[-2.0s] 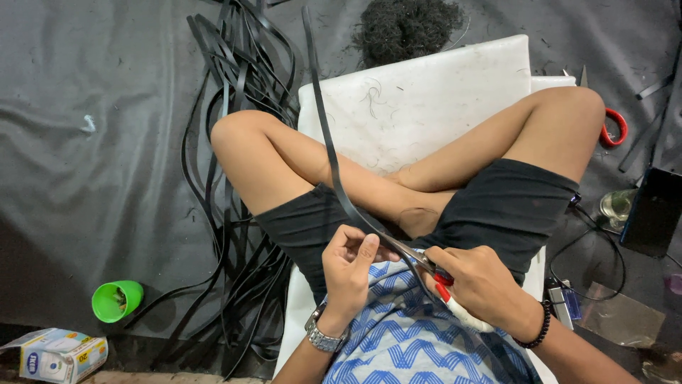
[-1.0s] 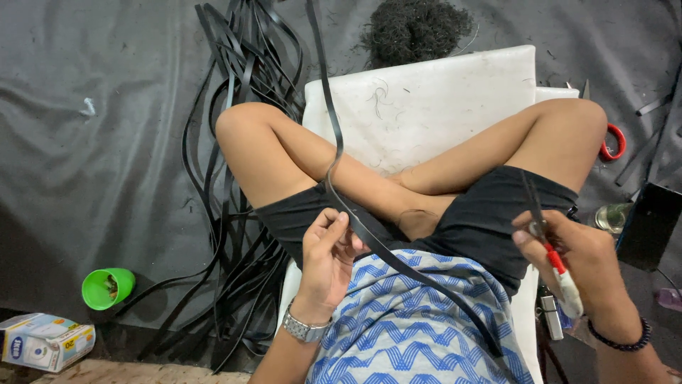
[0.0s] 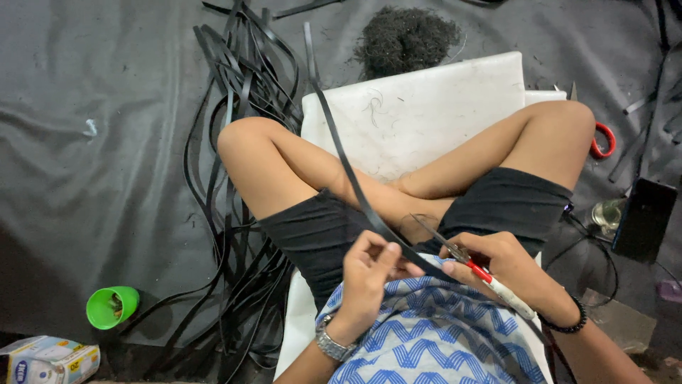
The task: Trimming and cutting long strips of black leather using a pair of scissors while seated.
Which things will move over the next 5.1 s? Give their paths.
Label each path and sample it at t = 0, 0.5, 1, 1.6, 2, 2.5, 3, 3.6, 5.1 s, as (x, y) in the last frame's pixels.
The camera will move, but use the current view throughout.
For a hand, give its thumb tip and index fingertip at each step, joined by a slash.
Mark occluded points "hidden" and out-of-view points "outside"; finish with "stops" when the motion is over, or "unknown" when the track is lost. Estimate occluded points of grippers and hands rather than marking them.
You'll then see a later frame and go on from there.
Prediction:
long black leather strip: (362, 203) (358, 201) (347, 196) (352, 198) (352, 200) (357, 204) (360, 209) (346, 209) (342, 208)
scissors with red, white-wrapped handles: (471, 266) (460, 268) (436, 276) (436, 277) (434, 275) (433, 278) (443, 282) (442, 277) (449, 282)
left hand: (397, 246)/(391, 251) (373, 226)/(374, 233) (380, 233)/(377, 244) (382, 239)/(379, 248) (381, 240)/(379, 249) (388, 243)/(385, 253) (379, 237)/(379, 240) (365, 228)/(361, 232) (361, 227)/(358, 231)
right hand: (443, 267)/(444, 263) (432, 269)/(432, 276) (423, 275)/(429, 264) (426, 272)/(437, 272) (430, 273)/(435, 272) (424, 273)/(434, 273) (421, 279)/(422, 276) (425, 281)/(429, 267) (437, 285)/(437, 276)

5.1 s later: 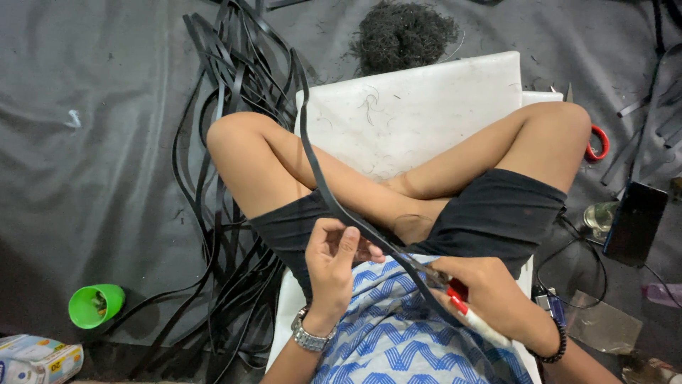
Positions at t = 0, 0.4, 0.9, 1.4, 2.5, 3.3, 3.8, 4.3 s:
long black leather strip: (337, 209) (351, 215) (356, 216) (337, 213) (344, 219) (335, 217) (355, 224) (357, 225)
scissors with red, white-wrapped handles: (444, 285) (430, 280) (446, 271) (445, 278) (446, 275) (456, 278) (427, 284) (428, 287)
left hand: (356, 229)/(352, 233) (371, 241)/(367, 247) (376, 241)/(372, 246) (345, 224)/(346, 222) (364, 238)/(360, 243) (341, 225)/(340, 227) (372, 241)/(367, 250) (371, 241)/(368, 251)
right hand: (432, 288)/(432, 278) (421, 274)/(428, 274) (416, 266)/(414, 272) (426, 278)/(440, 282) (418, 271)/(428, 280) (431, 284)/(440, 278) (431, 283)/(429, 290) (427, 283)/(427, 285)

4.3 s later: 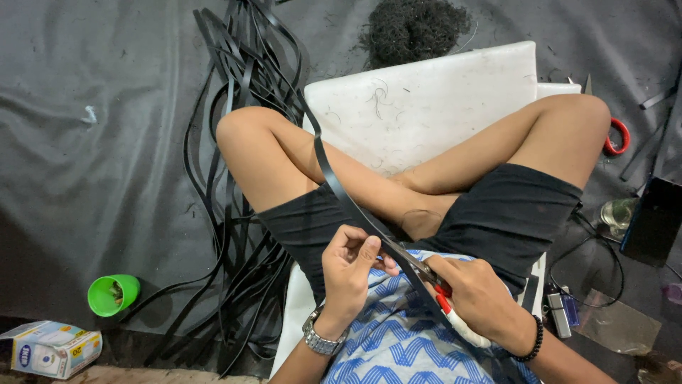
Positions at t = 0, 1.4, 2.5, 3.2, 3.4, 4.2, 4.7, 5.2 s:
long black leather strip: (362, 220) (362, 226) (371, 228) (381, 233) (377, 239) (381, 238) (390, 241) (386, 240)
scissors with red, white-wrapped handles: (435, 283) (447, 278) (433, 277) (444, 287) (463, 272) (434, 275) (451, 280) (462, 281)
left hand: (377, 237)/(373, 246) (378, 242)/(374, 250) (378, 239)/(376, 243) (373, 233)/(370, 238) (355, 224)/(354, 229) (377, 237)/(375, 244) (381, 236)/(377, 244) (347, 219)/(345, 219)
right hand: (433, 279)/(433, 281) (429, 274)/(439, 278) (434, 273)/(437, 279) (421, 279)/(434, 286) (436, 274)/(448, 285) (422, 273)/(437, 273) (425, 277)/(436, 285) (437, 286)/(449, 278)

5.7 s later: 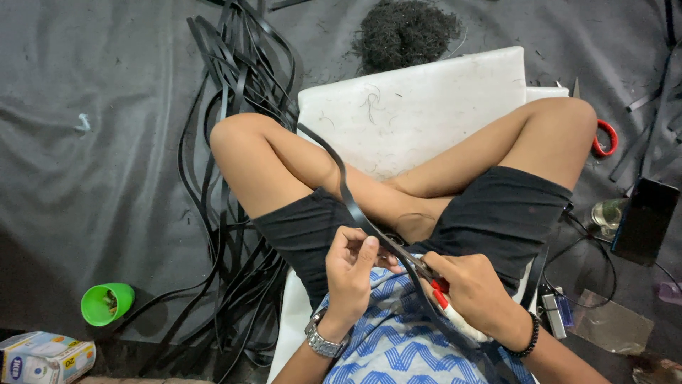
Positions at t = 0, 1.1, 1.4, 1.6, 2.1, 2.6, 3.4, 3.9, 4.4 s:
long black leather strip: (387, 245) (386, 246) (393, 256) (392, 257) (394, 261) (395, 265) (396, 267) (395, 270) (398, 277)
scissors with red, white-wrapped handles: (432, 278) (462, 277) (429, 286) (426, 285) (426, 283) (435, 284) (457, 293) (423, 281) (423, 280)
left hand: (373, 240)/(369, 245) (350, 226)/(348, 234) (368, 239)/(365, 247) (368, 243)/(365, 252) (367, 242)/(364, 251) (365, 242)/(362, 252) (334, 224)/(331, 228) (363, 240)/(358, 248) (361, 242)/(357, 248)
right hand: (433, 275)/(437, 282) (440, 281)/(458, 280) (426, 282)/(430, 280) (434, 285)/(432, 284) (433, 285)/(430, 292) (418, 279)/(437, 285) (433, 296)/(440, 285) (410, 279)/(423, 278) (414, 276)/(425, 274)

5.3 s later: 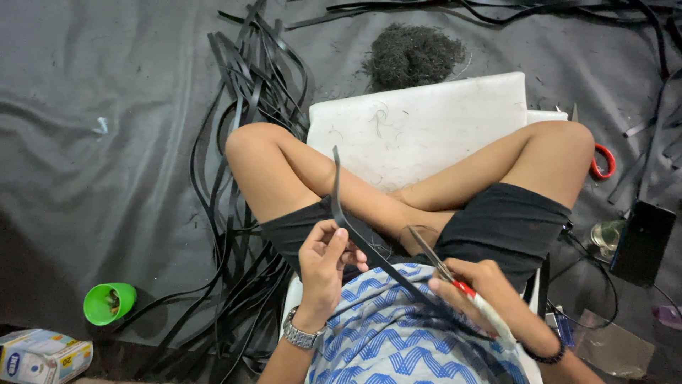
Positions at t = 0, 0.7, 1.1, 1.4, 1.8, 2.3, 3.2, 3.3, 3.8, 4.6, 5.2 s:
long black leather strip: (407, 285) (403, 283) (404, 286) (405, 285) (410, 282) (391, 267) (401, 275) (408, 282) (399, 284) (406, 286) (410, 286)
scissors with red, white-wrapped handles: (454, 282) (422, 289) (423, 289) (425, 287) (438, 294) (444, 303) (433, 289) (446, 287) (460, 283) (430, 286) (437, 296)
left hand: (344, 231)/(346, 232) (367, 248)/(366, 250) (369, 249)/(369, 253) (369, 249)/(368, 251) (369, 244)/(369, 252) (350, 235)/(349, 237) (368, 249)/(368, 254) (367, 248)/(367, 252) (349, 235)/(351, 234) (373, 249)/(372, 253) (377, 251)/(375, 253)
right hand: (430, 286)/(451, 296) (404, 290)/(417, 278) (410, 287)/(425, 285) (413, 283)/(429, 287) (413, 290)/(420, 290) (424, 303)/(431, 297) (419, 285)/(437, 289) (420, 282)/(428, 291) (432, 283)/(444, 294) (423, 283)/(432, 285) (413, 294)/(421, 295)

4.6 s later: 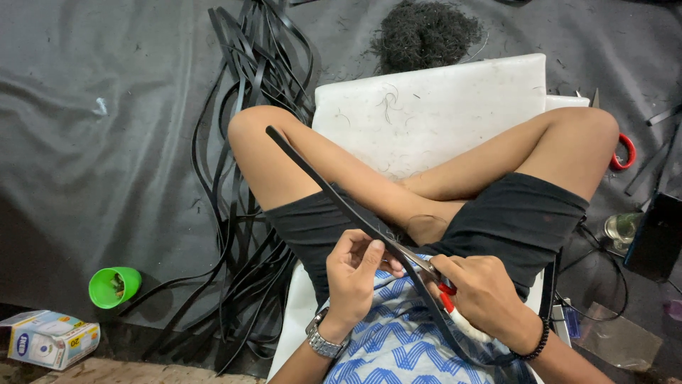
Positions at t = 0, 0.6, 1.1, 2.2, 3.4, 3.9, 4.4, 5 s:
long black leather strip: (415, 281) (418, 280) (418, 285) (422, 296) (433, 300) (433, 304) (439, 306) (440, 303)
scissors with red, white-wrapped handles: (438, 278) (446, 290) (454, 293) (440, 285) (443, 286) (451, 292) (441, 283) (454, 278)
left hand: (380, 241)/(380, 245) (385, 243)/(383, 245) (359, 229)/(357, 231) (369, 237)/(367, 241) (383, 242)/(382, 249) (363, 231)/(361, 234) (382, 239)/(381, 243) (380, 236)/(380, 244)
right hand: (431, 275)/(441, 278) (421, 287)/(430, 289) (436, 290)/(440, 284) (451, 284)/(441, 296) (419, 281)/(426, 282) (438, 289)/(441, 282) (439, 272)/(442, 277) (427, 274)/(435, 280)

